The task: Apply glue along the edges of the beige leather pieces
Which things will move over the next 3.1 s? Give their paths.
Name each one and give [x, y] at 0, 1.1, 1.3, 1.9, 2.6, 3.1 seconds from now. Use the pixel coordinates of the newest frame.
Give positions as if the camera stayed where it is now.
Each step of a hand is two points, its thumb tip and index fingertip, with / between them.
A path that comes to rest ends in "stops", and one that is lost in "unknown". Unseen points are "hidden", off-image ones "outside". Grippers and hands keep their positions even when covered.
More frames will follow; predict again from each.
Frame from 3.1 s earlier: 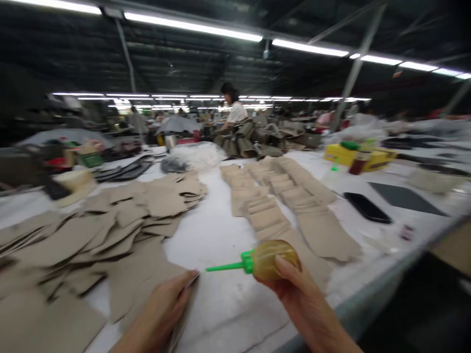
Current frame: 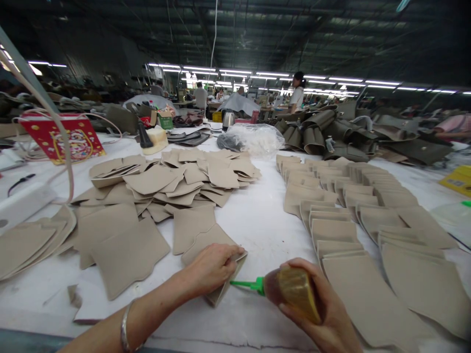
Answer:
amber glue bottle with green nozzle: [291, 291] [288, 306] [283, 310] [286, 306] [299, 283] [301, 284]
right hand: [285, 293]/[294, 262] [280, 312]/[291, 280] [278, 314]/[288, 281] [279, 315]/[288, 278] [289, 285]/[301, 260] [292, 289]/[304, 265]

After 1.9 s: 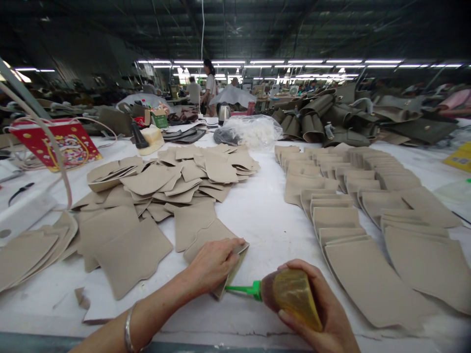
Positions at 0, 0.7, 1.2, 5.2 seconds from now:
amber glue bottle with green nozzle: [289, 296] [302, 273] [304, 273] hidden
beige leather piece: [216, 255] [217, 255] [217, 255] [241, 136]
left hand: [236, 255]/[247, 243] [236, 256]/[249, 245] [236, 255]/[249, 246] [227, 146]/[234, 146]
right hand: [282, 305]/[290, 269] [291, 275]/[302, 250] [294, 278]/[305, 255] unknown

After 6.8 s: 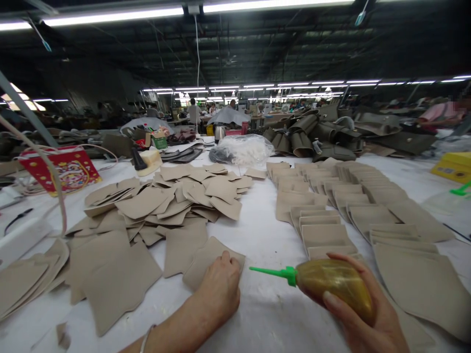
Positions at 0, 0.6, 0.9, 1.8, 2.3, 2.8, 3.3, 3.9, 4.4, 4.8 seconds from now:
amber glue bottle with green nozzle: [331, 285] [288, 270] [282, 271] [287, 265] [288, 270] [289, 275] [286, 286] [283, 304] [289, 294] [288, 292]
left hand: [231, 286]/[236, 275] [224, 270]/[242, 261] [228, 271]/[241, 261] [231, 271]/[243, 260] stops
right hand: [325, 286]/[332, 257] [278, 276]/[289, 248] [272, 275]/[279, 249] [279, 269]/[286, 246] [280, 275]/[288, 251] [279, 278]/[287, 253] [279, 291]/[286, 263] [277, 307]/[284, 275] [281, 299]/[288, 270] [281, 298]/[289, 268]

